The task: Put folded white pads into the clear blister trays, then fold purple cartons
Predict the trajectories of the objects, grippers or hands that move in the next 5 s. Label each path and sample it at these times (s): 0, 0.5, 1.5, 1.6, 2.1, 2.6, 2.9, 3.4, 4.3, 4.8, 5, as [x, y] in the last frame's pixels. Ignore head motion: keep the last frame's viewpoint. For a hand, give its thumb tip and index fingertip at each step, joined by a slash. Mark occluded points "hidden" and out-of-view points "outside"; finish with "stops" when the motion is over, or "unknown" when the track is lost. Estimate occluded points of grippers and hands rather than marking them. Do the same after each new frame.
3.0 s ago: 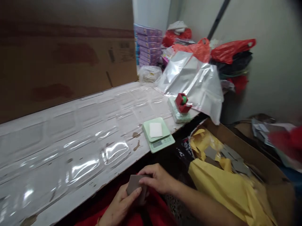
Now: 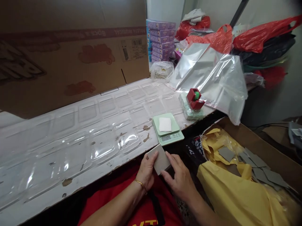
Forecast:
thick stack of white pads: [159, 159] [144, 163] [130, 161] [138, 164] [141, 172] [141, 176] [137, 173] [134, 176] [138, 163] [141, 162] [144, 160]
grey cardboard square: [159, 159] [150, 160] [130, 160] [138, 163] [142, 171] [142, 174] [139, 171] [138, 164] [165, 122] [186, 128] hidden
left hand: [159, 153]/[159, 149] [147, 163]/[146, 157] [124, 150]/[132, 146] [134, 154]/[139, 151] [138, 161]/[144, 158] [134, 161]/[148, 163] [131, 166]/[145, 163] [132, 167]/[143, 161] [134, 160]/[143, 145] [137, 159]/[145, 145] [140, 157]/[148, 145]
right hand: [164, 168]/[166, 151] [152, 174]/[151, 174] unknown

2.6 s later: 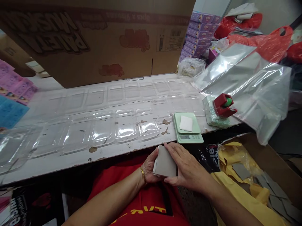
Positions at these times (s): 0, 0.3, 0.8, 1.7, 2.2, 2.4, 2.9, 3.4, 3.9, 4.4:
thick stack of white pads: [165, 163] [162, 159] [157, 161] [161, 151] [164, 150] [165, 150] [159, 152] [161, 152] [163, 158] [163, 156]
grey cardboard square: [166, 161] [165, 158] [166, 151] [193, 120] [209, 132] hidden hidden hidden hidden hidden
left hand: [158, 147]/[170, 153] [157, 151]/[168, 153] [157, 152]/[167, 150] [159, 146]/[165, 136] [162, 147]/[168, 136] [164, 146]/[170, 137] [158, 148]/[163, 137] [159, 149]/[164, 138] [161, 154]/[167, 144] [162, 153]/[166, 140]
right hand: [168, 179]/[165, 144] [167, 172]/[165, 143] [168, 162]/[166, 140] [192, 125]/[199, 112] [244, 144]/[246, 141] [240, 162]/[243, 160] [196, 144]/[191, 140] [195, 125]/[193, 121] [168, 156]/[166, 147] [170, 152]/[167, 146]

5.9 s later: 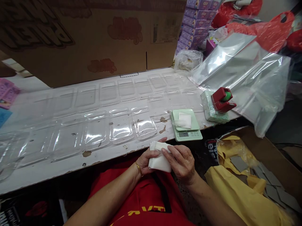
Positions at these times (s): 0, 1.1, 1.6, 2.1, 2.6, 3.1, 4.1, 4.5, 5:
thick stack of white pads: [160, 157] [159, 157] [158, 153] [158, 154] [159, 154] [161, 153] [157, 153] stops
thin white pad: hidden [161, 148] [174, 138] [185, 119] [185, 118] [185, 118] [185, 118] hidden hidden
thin white pad: hidden hidden hidden hidden hidden hidden [169, 141] [185, 119] [185, 119]
left hand: [159, 154]/[164, 138] [158, 153]/[164, 138] [156, 149]/[163, 137] [156, 150]/[161, 137] [157, 149]/[162, 136] [158, 150]/[163, 136] [156, 147]/[164, 138] stops
right hand: [169, 158]/[164, 151] [170, 157]/[163, 150] [182, 129]/[179, 130] [190, 113]/[189, 110] [211, 108]/[209, 105] [175, 135]/[172, 129] [177, 131]/[175, 133] [191, 112]/[191, 109] [198, 111]/[198, 108]

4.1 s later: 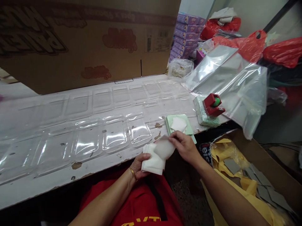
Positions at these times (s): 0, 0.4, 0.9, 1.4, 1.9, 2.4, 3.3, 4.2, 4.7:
thin white pad: [164, 148] [180, 125] [180, 124] [180, 124] [180, 124] [180, 124] hidden hidden hidden
thin white pad: hidden hidden hidden hidden hidden [157, 157] [177, 127] [179, 123] [178, 123]
left hand: [151, 155]/[159, 145] [150, 155]/[155, 142] [151, 156]/[157, 143] [152, 157]/[156, 142] [151, 158]/[157, 146] [153, 156]/[159, 144] [150, 153]/[154, 139] stops
right hand: [172, 138]/[170, 139] [185, 118]/[185, 115] [192, 117]/[192, 113] [166, 142]/[163, 137] [158, 153]/[154, 144] [162, 147]/[161, 147] [181, 120]/[181, 121] [182, 119]/[183, 114] [179, 125]/[180, 120]

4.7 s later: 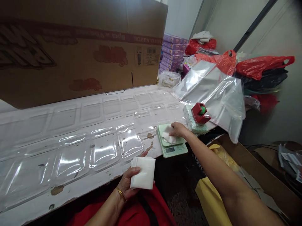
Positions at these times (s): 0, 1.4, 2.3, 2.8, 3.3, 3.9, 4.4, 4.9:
small bundle of white pads: [169, 134] [177, 113] stops
thick stack of white pads: [143, 173] [145, 160] [132, 176] [135, 173] [139, 168] [142, 167] stops
small bundle of white pads: hidden hidden hidden [135, 166] [141, 162] [170, 127] [170, 135] [170, 135]
left hand: [141, 169]/[145, 153] [143, 155]/[148, 143] [128, 165]/[138, 152] [128, 162]/[140, 153] [132, 159]/[143, 151] [140, 164]/[145, 150] [142, 165]/[147, 151] [142, 165]/[148, 151]
right hand: [170, 135]/[171, 130] [150, 182]/[144, 145] [135, 189]/[134, 181] [138, 179]/[136, 175] [144, 175]/[138, 171] [175, 128]/[173, 128] [182, 135]/[180, 127] [189, 127]/[185, 125]

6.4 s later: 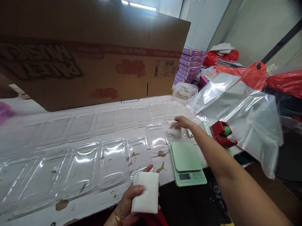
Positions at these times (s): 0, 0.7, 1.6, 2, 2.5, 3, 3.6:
thick stack of white pads: [145, 192] [153, 197] [148, 201] [151, 197] [153, 198] [154, 199] [155, 208]
small bundle of white pads: hidden hidden [151, 184] [184, 160] [186, 155] stops
left hand: [145, 187]/[149, 167] [153, 196]/[155, 166] [146, 198]/[152, 169] [149, 196]/[154, 171] [152, 197]/[156, 173] [154, 199]/[157, 173] [156, 207]/[160, 179]
right hand: [176, 127]/[176, 125] [159, 191]/[154, 179] [163, 187]/[158, 189] [187, 153]/[189, 154] [199, 147]/[196, 143] [195, 150]/[193, 146] [162, 194]/[157, 184]

